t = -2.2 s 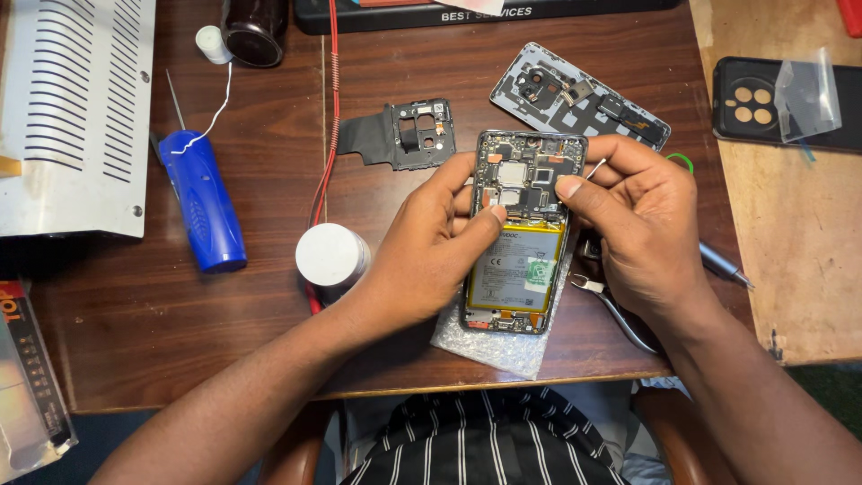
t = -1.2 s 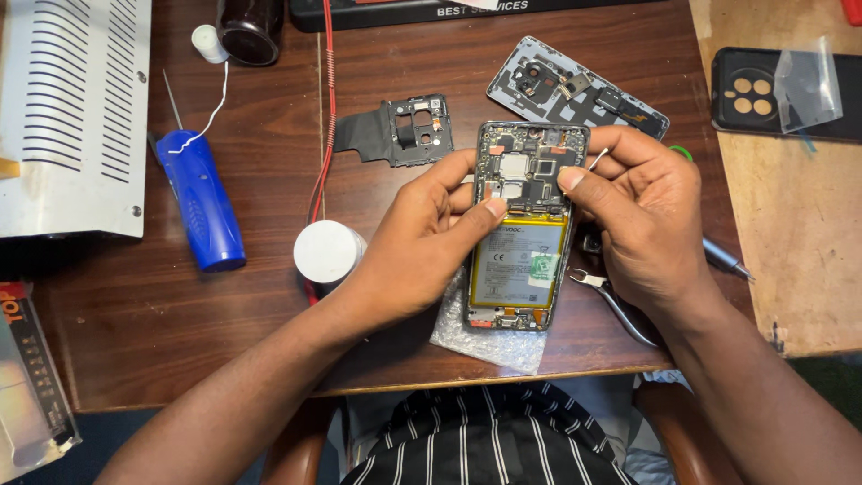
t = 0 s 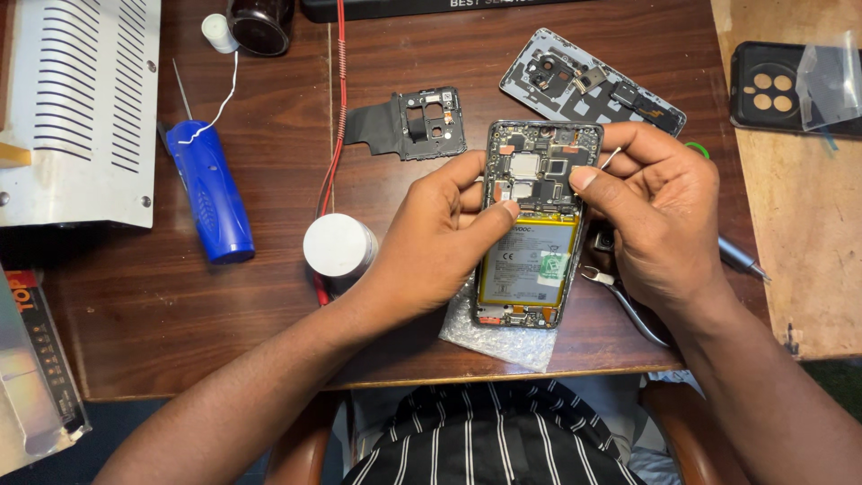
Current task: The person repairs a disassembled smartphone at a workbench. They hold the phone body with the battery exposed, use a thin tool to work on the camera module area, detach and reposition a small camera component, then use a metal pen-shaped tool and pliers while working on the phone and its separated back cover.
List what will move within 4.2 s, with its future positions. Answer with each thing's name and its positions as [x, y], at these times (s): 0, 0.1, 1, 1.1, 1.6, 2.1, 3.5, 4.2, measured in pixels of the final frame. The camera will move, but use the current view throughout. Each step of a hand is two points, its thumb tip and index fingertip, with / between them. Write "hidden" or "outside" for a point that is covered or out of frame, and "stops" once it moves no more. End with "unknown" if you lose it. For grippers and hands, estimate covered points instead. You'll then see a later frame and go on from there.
opened smartphone body with exposed battery: [532, 224] [520, 228] [622, 232] [629, 222] [682, 233] [675, 234] [736, 328] [835, 313]
left hand: [505, 217]/[525, 182] [494, 221]/[517, 174] [626, 210]/[622, 163] [628, 202]/[626, 154] [689, 207]/[689, 145] [654, 228]/[672, 154] [792, 300]/[761, 219] outside/[822, 228]
right hand: [574, 177]/[568, 153] [570, 177]/[563, 152] [692, 168]/[682, 136] [700, 161]/[681, 124] [726, 226]/[742, 111] [711, 200]/[743, 56] [810, 330]/[811, 171] outside

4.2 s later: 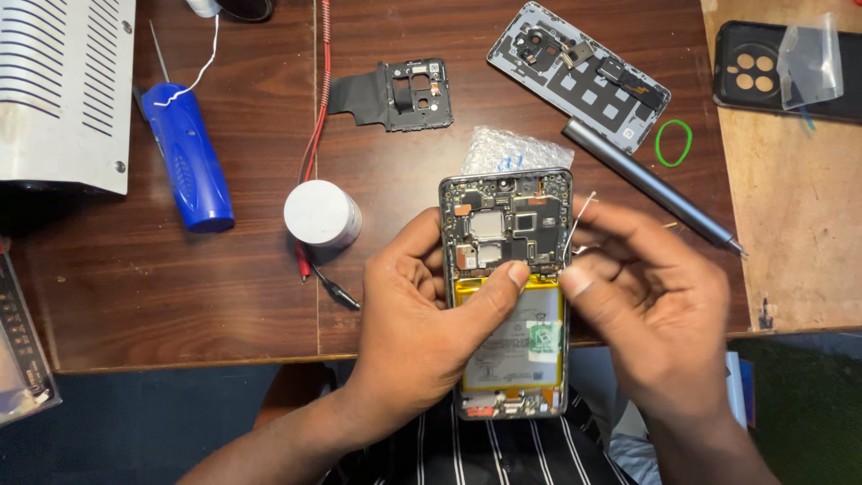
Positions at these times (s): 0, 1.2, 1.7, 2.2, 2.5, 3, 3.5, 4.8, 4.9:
opened smartphone body with exposed battery: [509, 292] [450, 295] [453, 296] [456, 300] [456, 303] [452, 312] [450, 321] [436, 330] [438, 328]
left hand: [503, 276]/[494, 231] [459, 280]/[448, 242] [461, 276]/[453, 235] [462, 284]/[455, 238] [466, 286]/[455, 240] [457, 295]/[449, 248] [453, 302]/[453, 252] [453, 312]/[446, 271] [454, 313]/[447, 269]
right hand: [560, 281]/[564, 210] [521, 258]/[519, 232] [517, 271]/[542, 230] [528, 277]/[553, 226] [530, 276]/[551, 232] [520, 283]/[539, 220] [511, 290]/[529, 225] [499, 277]/[502, 249] [497, 271]/[504, 247]

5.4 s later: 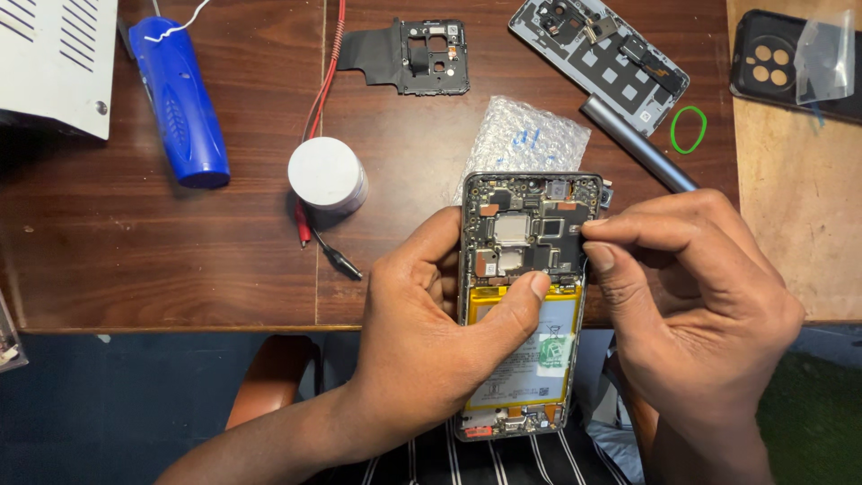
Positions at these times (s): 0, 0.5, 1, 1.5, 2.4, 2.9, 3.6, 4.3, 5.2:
opened smartphone body with exposed battery: [524, 302] [524, 300] [525, 297] [525, 297] [499, 289] [480, 291] [479, 289] [505, 262] [517, 261]
left hand: [542, 286]/[537, 239] [542, 283]/[536, 236] [544, 279]/[538, 233] [544, 279]/[540, 231] [540, 268]/[504, 209] [530, 271]/[481, 215] [534, 275]/[482, 217] [547, 224]/[516, 184] [538, 214]/[539, 189]
right hand: [593, 238]/[601, 222] [595, 237]/[604, 227] [600, 235]/[606, 233] [587, 235]/[612, 217] [553, 277]/[578, 215] [538, 290]/[570, 231] [528, 293]/[570, 234] [556, 245]/[573, 185] [576, 228]/[573, 176]

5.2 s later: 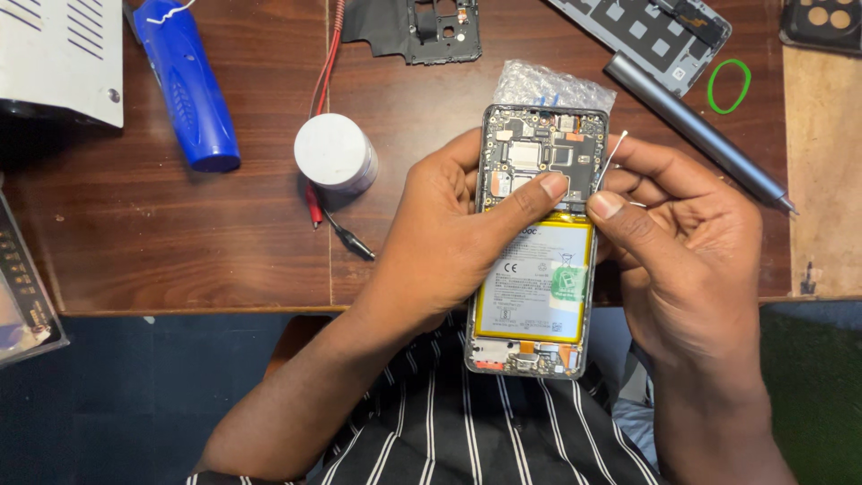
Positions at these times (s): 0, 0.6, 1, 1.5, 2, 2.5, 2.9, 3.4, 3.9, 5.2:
opened smartphone body with exposed battery: [536, 237] [545, 273] [548, 277] [552, 288] [555, 293] [555, 295] [553, 293] [534, 281] stops
left hand: [558, 184]/[561, 157] [577, 249]/[578, 194] [582, 264]/[579, 206] [583, 279]/[570, 218] [589, 280]/[578, 217] [587, 282]/[587, 222] [586, 273]/[585, 214] [565, 257]/[567, 203] [571, 250]/[573, 201] [570, 248]/[569, 205]
right hand: [603, 200]/[599, 142] [649, 228]/[634, 189] [642, 230]/[633, 198] [645, 241]/[649, 207] [651, 248]/[651, 218] [651, 246]/[648, 232] [647, 243]/[646, 229] [635, 257]/[628, 184] [638, 246]/[630, 175] [634, 241]/[643, 233]

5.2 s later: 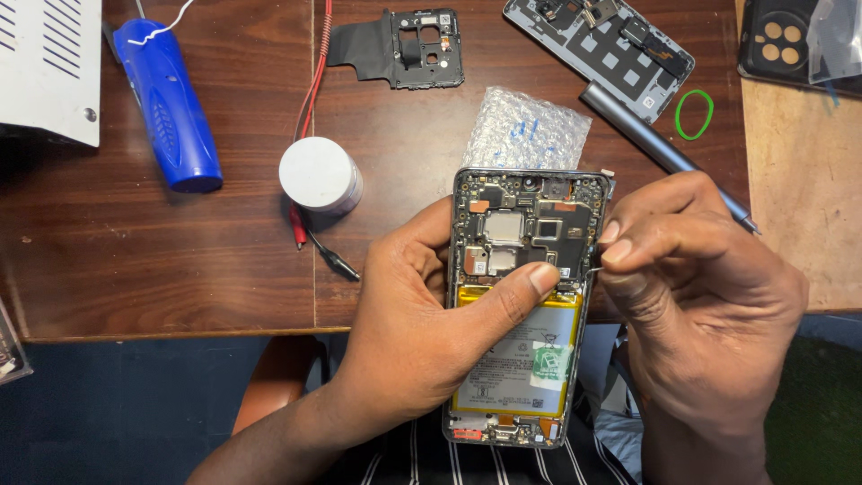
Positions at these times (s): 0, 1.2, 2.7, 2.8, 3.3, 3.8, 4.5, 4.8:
opened smartphone body with exposed battery: [520, 304] [510, 285] [520, 287] [519, 288] [521, 287] [525, 287] [517, 282] [515, 283]
left hand: [548, 277]/[547, 235] [541, 258]/[538, 207] [548, 266]/[546, 211] [550, 262]/[547, 211] [551, 265]/[543, 218] [552, 267]/[546, 221] [543, 256]/[537, 207] [535, 260]/[529, 212]
right hand: [605, 270]/[613, 262] [586, 264]/[604, 235] [593, 241]/[612, 229] [591, 243]/[608, 225] [595, 273]/[582, 241] [597, 266]/[591, 254] [594, 252]/[598, 205] [582, 255]/[576, 208]

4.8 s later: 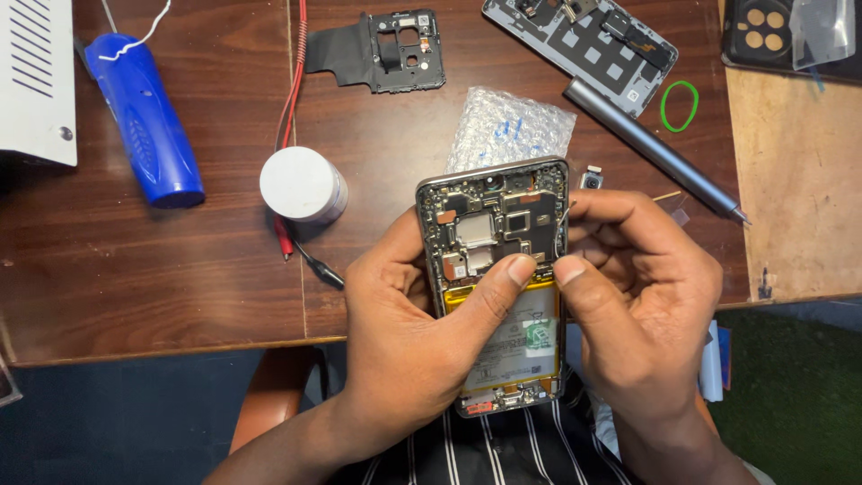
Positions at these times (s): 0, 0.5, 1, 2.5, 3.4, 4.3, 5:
opened smartphone body with exposed battery: [501, 288] [501, 287] [513, 293] [516, 299] [513, 310] [514, 308] [493, 289]
left hand: [519, 266]/[511, 218] [523, 268]/[515, 223] [538, 273]/[525, 228] [543, 286]/[531, 238] [541, 297]/[534, 245] [543, 290]/[545, 235] [544, 256]/[502, 215]
right hand: [567, 258]/[559, 211] [567, 247]/[562, 207] [583, 254]/[575, 227] [590, 237]/[578, 235] [588, 252]/[589, 249] [594, 250]/[622, 210] [565, 259]/[588, 232]

